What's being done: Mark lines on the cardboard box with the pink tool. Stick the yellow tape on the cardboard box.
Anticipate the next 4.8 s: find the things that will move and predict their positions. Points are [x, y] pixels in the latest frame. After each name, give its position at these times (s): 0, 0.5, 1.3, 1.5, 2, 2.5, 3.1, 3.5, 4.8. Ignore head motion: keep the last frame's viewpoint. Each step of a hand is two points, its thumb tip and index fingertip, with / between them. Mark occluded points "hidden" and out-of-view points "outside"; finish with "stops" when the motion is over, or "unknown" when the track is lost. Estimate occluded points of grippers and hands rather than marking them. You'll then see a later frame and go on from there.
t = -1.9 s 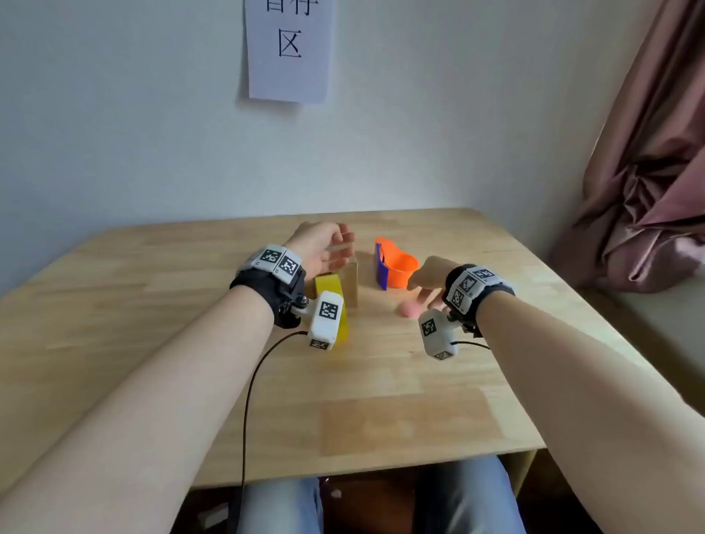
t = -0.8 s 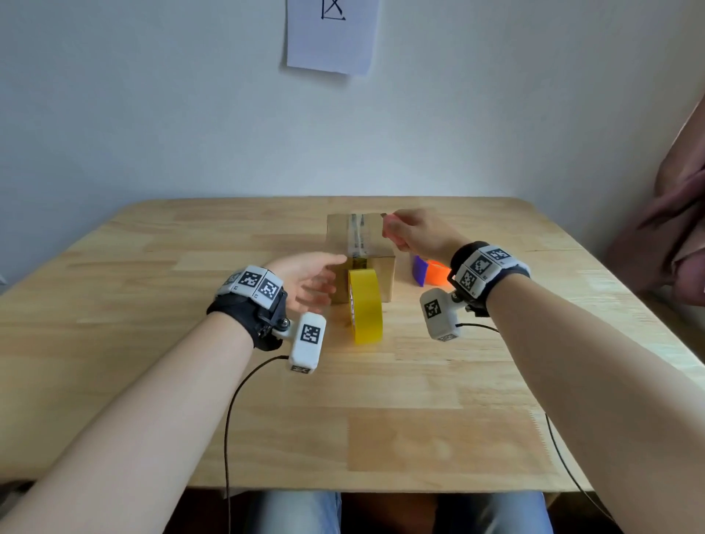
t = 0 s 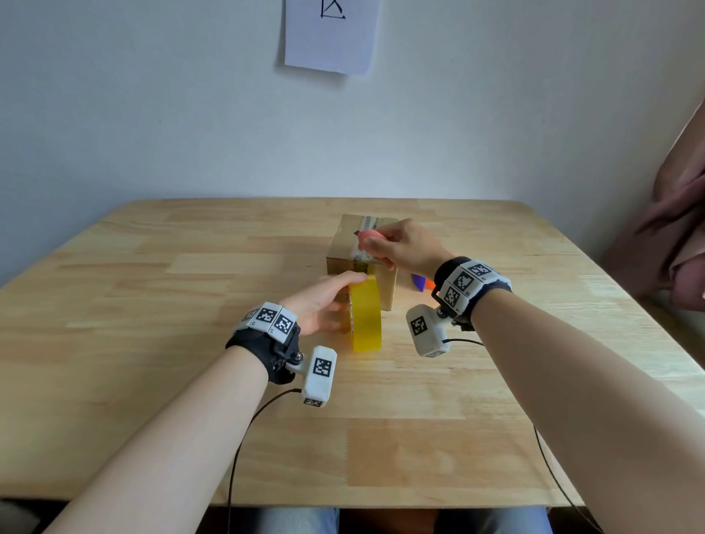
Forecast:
small pink cutter tool: [370, 238] [374, 245] [370, 244] [371, 245] [372, 268] [358, 273] [352, 276] [382, 283] hidden
yellow tape roll: [365, 313] [361, 315] [356, 329] [358, 329] [360, 327] [360, 329] [358, 330] [360, 330] [378, 322]
left hand: [373, 276]/[368, 286] [367, 281]/[363, 294] [365, 291]/[361, 309] [366, 289]/[362, 304] [369, 282]/[361, 290] [363, 288]/[357, 277] [364, 287]/[356, 276] [360, 286]/[359, 278] [351, 274]/[355, 280]
right hand: [366, 239]/[375, 258] [371, 243]/[375, 259] [367, 241]/[367, 254] [365, 242]/[370, 260] [366, 269]/[391, 276] [353, 277]/[379, 276] [351, 279]/[371, 272] [388, 288]/[405, 281] [370, 292]/[372, 306]

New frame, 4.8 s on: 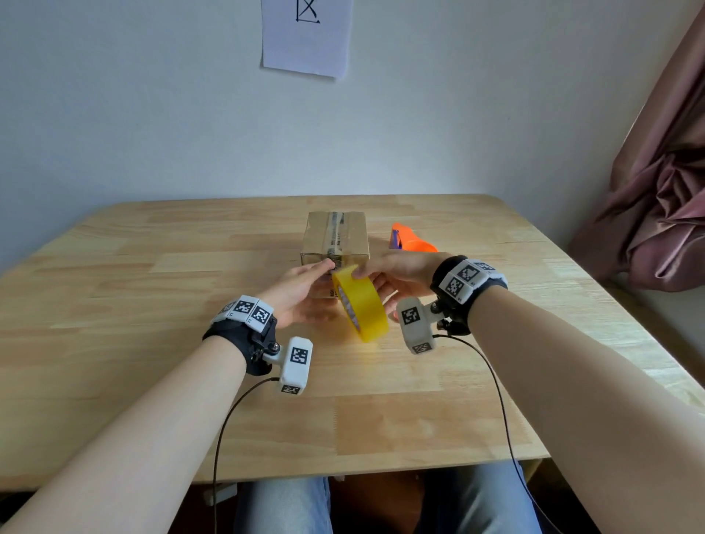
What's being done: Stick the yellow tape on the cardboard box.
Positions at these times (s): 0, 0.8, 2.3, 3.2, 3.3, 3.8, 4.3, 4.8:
yellow tape roll: [360, 303] [452, 301] [467, 285] stops
left hand: [334, 262]/[337, 269] [339, 267]/[337, 271] [319, 284]/[323, 289] [319, 246]/[311, 257] [318, 246]/[307, 256] [319, 247]/[307, 255] [320, 247]/[310, 254] [318, 239]/[302, 259]
right hand: [352, 278]/[354, 292] [432, 295]/[453, 291] [323, 265]/[335, 258] [324, 270]/[339, 256] [325, 267]/[341, 256] [344, 276]/[340, 257] [321, 272]/[337, 248] [361, 270]/[337, 244]

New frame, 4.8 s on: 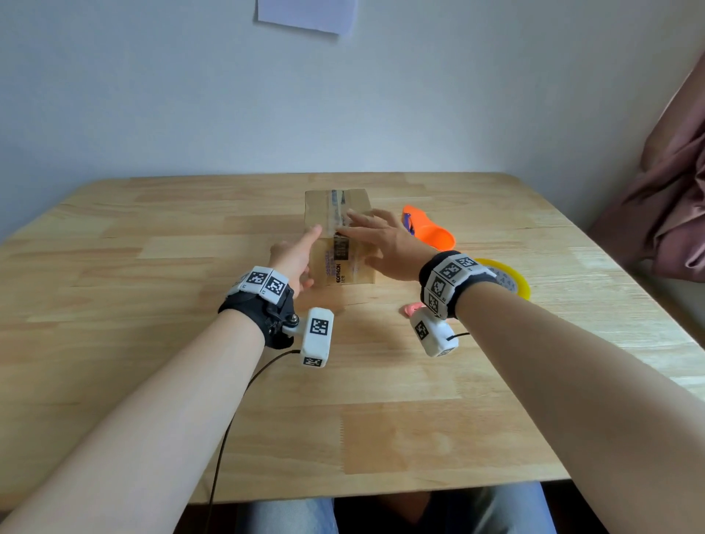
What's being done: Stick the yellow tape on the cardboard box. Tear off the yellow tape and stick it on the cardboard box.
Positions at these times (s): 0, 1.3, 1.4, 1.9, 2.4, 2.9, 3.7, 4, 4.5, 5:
yellow tape roll: [502, 281] [353, 231] [345, 234] [340, 260] [345, 275] [332, 282] [346, 286] stops
small cardboard box: [339, 237] [344, 218] stops
left hand: [321, 225]/[304, 247] [363, 219]/[360, 221] [359, 226]/[355, 227] [351, 256]/[353, 251] [350, 280]/[355, 269] [349, 260]/[354, 265] [369, 262]/[366, 267] stops
right hand: [369, 260]/[342, 230] [348, 191]/[350, 180] [342, 200]/[343, 187] [340, 228]/[338, 217] [340, 249]/[346, 234] [347, 243]/[343, 240] [349, 248]/[354, 249] stops

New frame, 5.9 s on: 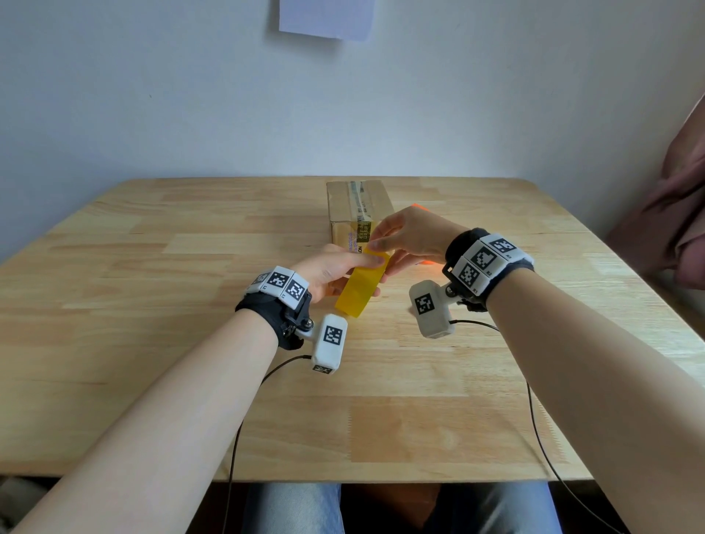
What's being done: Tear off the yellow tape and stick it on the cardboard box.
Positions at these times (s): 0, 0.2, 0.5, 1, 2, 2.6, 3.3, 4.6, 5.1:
left hand: [386, 259]/[379, 267] [385, 262]/[380, 267] [388, 263]/[383, 269] [385, 264]/[381, 269] [370, 260]/[371, 270] [370, 260]/[370, 270] [369, 259]/[369, 269] [378, 266]/[376, 272] [378, 268]/[375, 274]
right hand: [368, 249]/[369, 248] [368, 251]/[368, 248] [372, 252]/[372, 248] [368, 251]/[371, 252] [370, 234]/[369, 238] [365, 243]/[368, 246] [369, 244]/[370, 244] [376, 249]/[380, 255] [375, 250]/[375, 248]

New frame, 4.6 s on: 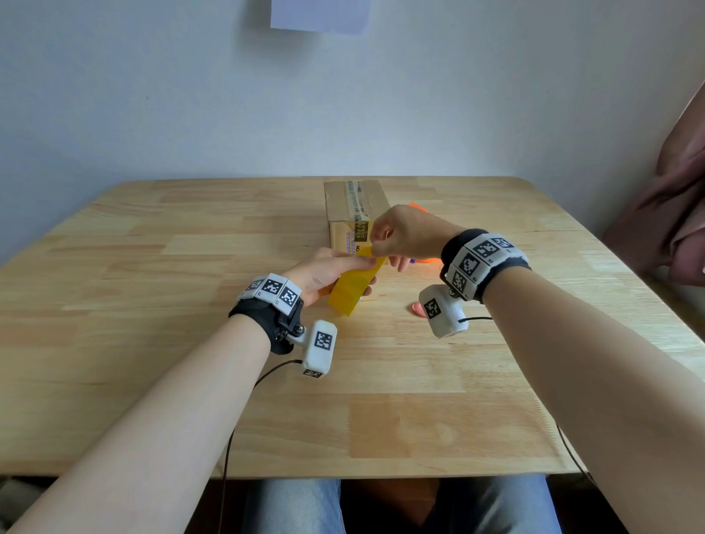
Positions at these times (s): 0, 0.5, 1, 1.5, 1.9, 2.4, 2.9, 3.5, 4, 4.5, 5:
yellow tape roll: [355, 281] [356, 280] [354, 281] [351, 279] [350, 278] [354, 282] [354, 280] [358, 281] [367, 282] [371, 283] [363, 277]
left hand: [375, 265]/[373, 271] [375, 267]/[373, 272] [375, 266]/[371, 272] [370, 265]/[368, 270] [363, 261]/[363, 269] [374, 261]/[368, 268] [376, 259]/[369, 266] [379, 257]/[371, 267] [392, 264]/[365, 273] [393, 265]/[359, 271] [385, 247]/[352, 262]
right hand: [373, 248]/[377, 253] [372, 248]/[372, 247] [371, 244]/[370, 246] [364, 248]/[369, 249] [363, 244]/[365, 245] [371, 242]/[375, 249] [372, 244]/[381, 249] [377, 244]/[387, 251] [387, 246]/[405, 244] [394, 239]/[398, 233] [381, 224]/[386, 225]

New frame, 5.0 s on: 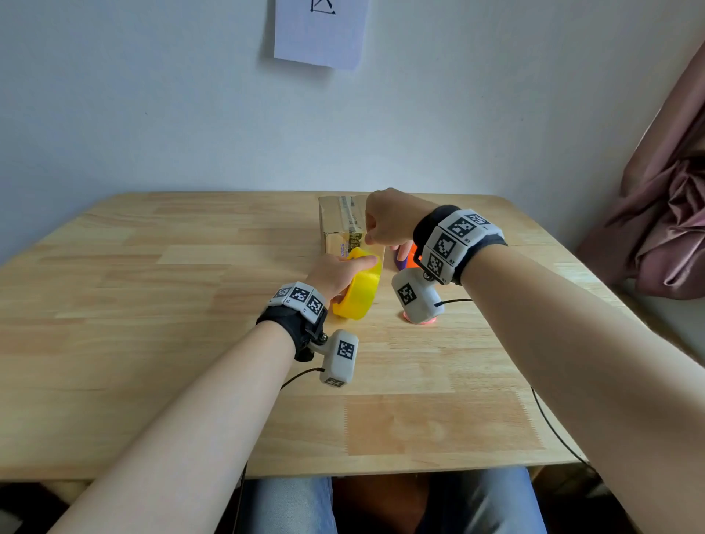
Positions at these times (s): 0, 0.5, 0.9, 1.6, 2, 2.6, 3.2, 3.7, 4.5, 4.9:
left hand: [379, 257]/[348, 271] [366, 253]/[359, 274] [365, 253]/[334, 250] [364, 253]/[364, 250] [368, 254]/[350, 241] [373, 253]/[366, 248] [370, 246]/[370, 247] [364, 244]/[363, 246] stops
right hand: [376, 235]/[380, 237] [359, 228]/[365, 227] [352, 231]/[358, 228] [363, 226]/[368, 223] [365, 226]/[370, 225] [372, 231]/[381, 236] [371, 230]/[378, 239] [376, 240]/[378, 241] [368, 254]/[370, 257] [370, 256]/[369, 255]

